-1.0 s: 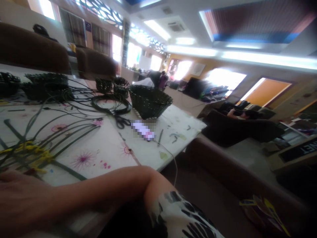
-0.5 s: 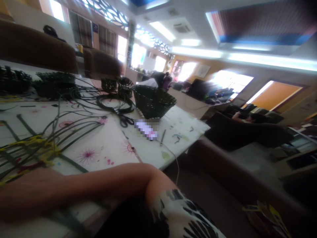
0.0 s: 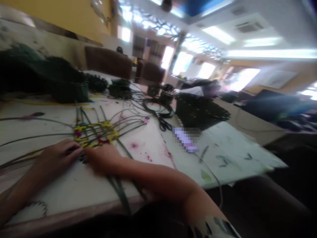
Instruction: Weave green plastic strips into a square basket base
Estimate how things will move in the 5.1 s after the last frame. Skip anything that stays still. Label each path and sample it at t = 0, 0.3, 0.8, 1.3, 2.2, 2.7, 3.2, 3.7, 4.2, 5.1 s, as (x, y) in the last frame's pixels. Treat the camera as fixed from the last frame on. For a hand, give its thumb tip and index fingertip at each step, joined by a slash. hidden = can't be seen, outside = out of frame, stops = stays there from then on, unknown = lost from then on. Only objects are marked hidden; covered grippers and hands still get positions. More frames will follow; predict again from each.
long thin green plastic strand: hidden (121, 125) (122, 128) (125, 149) (125, 149) (156, 131) (155, 132) (160, 129) (159, 129) (155, 124)
right hand: (87, 163)/(84, 154) (92, 158)/(91, 156) (104, 152)/(101, 156) (90, 207)/(91, 201) (135, 176)/(140, 177) (158, 130)/(166, 134) (151, 116)/(149, 117) (160, 107)/(160, 108) (158, 106)/(156, 110) (159, 104)/(159, 112)

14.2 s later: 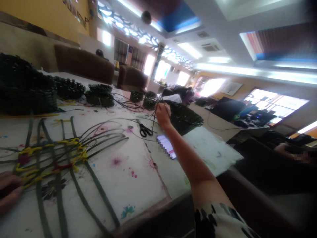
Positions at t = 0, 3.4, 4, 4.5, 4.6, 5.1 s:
long thin green plastic strand: (116, 120) (116, 120) (119, 121) (103, 125) (92, 128) (94, 127)
coil of green plastic strip: (171, 110) (180, 113) stops
right hand: (157, 105)/(154, 110) (147, 125)/(144, 124) (141, 132)/(141, 133) (93, 135)/(94, 141) (65, 163)/(67, 169) (46, 184)/(52, 184)

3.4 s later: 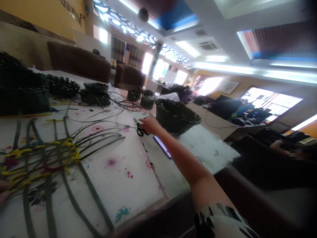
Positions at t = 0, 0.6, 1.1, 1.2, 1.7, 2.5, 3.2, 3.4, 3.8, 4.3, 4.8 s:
green strip basket base with yellow ties: hidden hidden hidden (39, 163) (45, 160) (46, 160) (44, 161) (43, 162) (45, 161) (48, 159) (48, 159)
long thin green plastic strand: (114, 119) (116, 121) (97, 125) (85, 128) (89, 127) (94, 127) (94, 127) (95, 127) (97, 126) (99, 125) (100, 125)
right hand: (144, 124)/(142, 123) (138, 132)/(138, 133) (87, 136)/(88, 142) (56, 166)/(59, 171) (36, 189)/(43, 188) (32, 183)/(32, 187) (30, 185)/(33, 187) (32, 184)/(34, 187) (36, 183)/(34, 187) (40, 182)/(37, 185) (41, 182)/(34, 187)

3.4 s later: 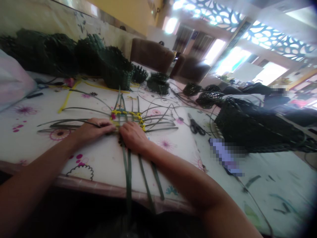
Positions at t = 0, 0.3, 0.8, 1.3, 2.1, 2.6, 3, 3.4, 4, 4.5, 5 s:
left hand: (117, 128)/(114, 132) (116, 133)/(115, 133) (119, 135)/(119, 131) (120, 137)/(121, 131) (117, 131)/(118, 129) (119, 134)/(117, 135) (118, 133)/(118, 134) (119, 133)/(118, 134) (115, 130)/(114, 129) (115, 131)/(115, 131) (115, 131)/(115, 132)
right hand: (120, 132)/(119, 135) (121, 133)/(119, 135) (122, 133)/(120, 134) (123, 133)/(119, 134) (123, 133)/(119, 132) (123, 133)/(120, 135) (133, 134)/(135, 137) (131, 136)/(130, 137) (132, 134)/(127, 130) (132, 135)/(129, 135) (132, 136)/(129, 136)

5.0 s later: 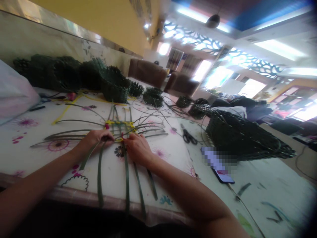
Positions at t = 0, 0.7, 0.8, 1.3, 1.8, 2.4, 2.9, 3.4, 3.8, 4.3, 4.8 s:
long thin green plastic strand: (153, 116) (147, 121) (149, 126) (150, 127) (150, 123) (150, 117) (155, 121) (159, 128) (155, 119) (153, 119) (153, 120)
right hand: (127, 146)/(125, 147) (129, 159)/(131, 163) (124, 180)/(133, 176) (126, 199)/(129, 192) unknown

